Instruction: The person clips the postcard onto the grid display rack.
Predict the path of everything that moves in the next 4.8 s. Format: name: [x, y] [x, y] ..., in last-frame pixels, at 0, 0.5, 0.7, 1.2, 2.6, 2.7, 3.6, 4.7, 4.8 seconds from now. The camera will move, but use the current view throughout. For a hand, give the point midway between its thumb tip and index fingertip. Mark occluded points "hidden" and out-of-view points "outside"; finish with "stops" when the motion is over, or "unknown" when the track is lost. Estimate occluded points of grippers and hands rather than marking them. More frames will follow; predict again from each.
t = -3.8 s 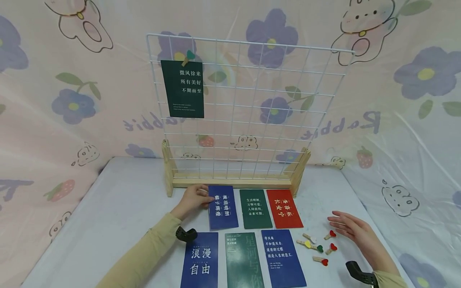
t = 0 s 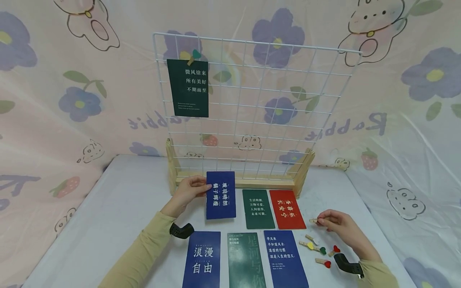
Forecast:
blue postcard with two lines of large white characters: [221, 195] [221, 195] [222, 194] [221, 192] [223, 181] [223, 180] [223, 172] [227, 164] [227, 164]
wooden clip with red heart: [317, 221] [306, 216] [304, 213] [299, 209] [279, 180] [277, 179] [269, 168] [264, 152] [263, 151]
left hand: [211, 185] [211, 185] [212, 185] [211, 184] [211, 172] [211, 171] [211, 164] [213, 156] [214, 155]
right hand: [320, 221] [309, 211] [306, 208] [301, 205] [282, 179] [280, 177] [273, 167] [269, 149] [268, 148]

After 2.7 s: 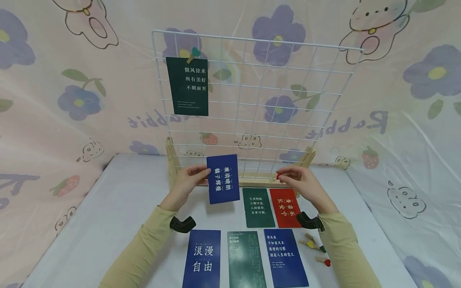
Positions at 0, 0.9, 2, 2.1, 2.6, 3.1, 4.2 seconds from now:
blue postcard with two lines of large white characters: [223, 179] [223, 171] [227, 163] [227, 163] [228, 156] [229, 146] [227, 129]
wooden clip with red heart: [277, 178] [269, 167] [264, 151] [263, 150] [259, 144] [256, 134] [253, 117]
left hand: [211, 170] [211, 163] [213, 155] [213, 154] [214, 147] [214, 136] [212, 117]
right hand: [280, 176] [273, 166] [269, 148] [268, 147] [264, 139] [261, 131] [259, 112]

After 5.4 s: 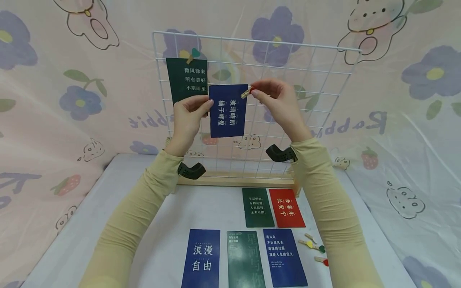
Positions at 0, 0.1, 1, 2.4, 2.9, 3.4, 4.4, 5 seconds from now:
blue postcard with two lines of large white characters: [228, 110] [228, 109] [227, 101] [229, 91] stops
wooden clip with red heart: [247, 93] [247, 91] [245, 72] [239, 58] [235, 60] [232, 61] [235, 58] [233, 57]
left hand: [213, 99] [214, 97] [212, 88] [214, 75] stops
right hand: [254, 88] [254, 85] [251, 66] [244, 49] [240, 50] [236, 51] stops

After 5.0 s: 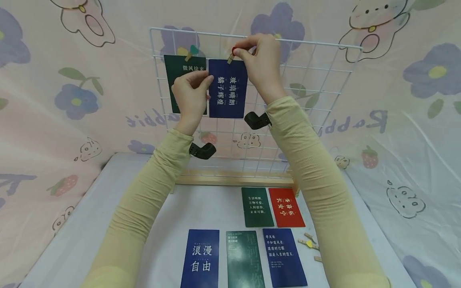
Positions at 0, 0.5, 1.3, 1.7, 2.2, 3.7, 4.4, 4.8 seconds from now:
left hand: [213, 71] [213, 70] [212, 70] [212, 73] [208, 82] [219, 140] [222, 168] [227, 182]
right hand: [235, 46] [234, 44] [234, 45] [243, 49] [248, 72] [259, 123] [269, 159] [277, 168]

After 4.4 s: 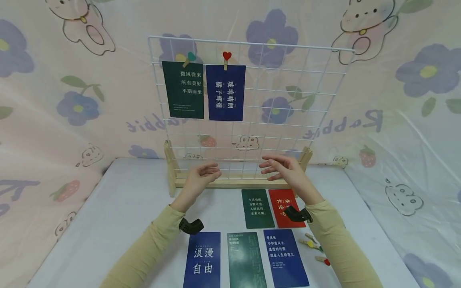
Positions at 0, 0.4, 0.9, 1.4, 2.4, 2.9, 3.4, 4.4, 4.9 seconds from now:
left hand: [221, 170] [226, 184] [231, 193] [236, 196] [242, 196] stops
right hand: [268, 160] [276, 169] [288, 182] [299, 193] [316, 217] [319, 223] [320, 225] unknown

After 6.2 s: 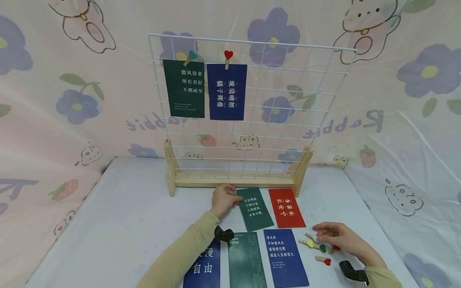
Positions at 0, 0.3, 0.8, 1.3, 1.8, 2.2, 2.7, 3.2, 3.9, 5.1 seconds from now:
green postcard with four lines of white text: [254, 209] [252, 207] [251, 207] [250, 206] [248, 209] [241, 208] [235, 204] [233, 205] [234, 200] [236, 190]
wooden clip with white heart: [312, 238] [312, 238] [311, 238] [311, 237] [313, 231] [310, 223] [304, 218] [296, 211] [289, 209] [286, 193]
left hand: [241, 196] [239, 195] [240, 193] [238, 192] [236, 193] [230, 193] [223, 190] [222, 190] [222, 185] [224, 175]
right hand: [318, 235] [316, 237] [316, 239] [317, 240] [318, 233] [314, 222] [305, 214] [296, 208] [290, 205] [289, 190]

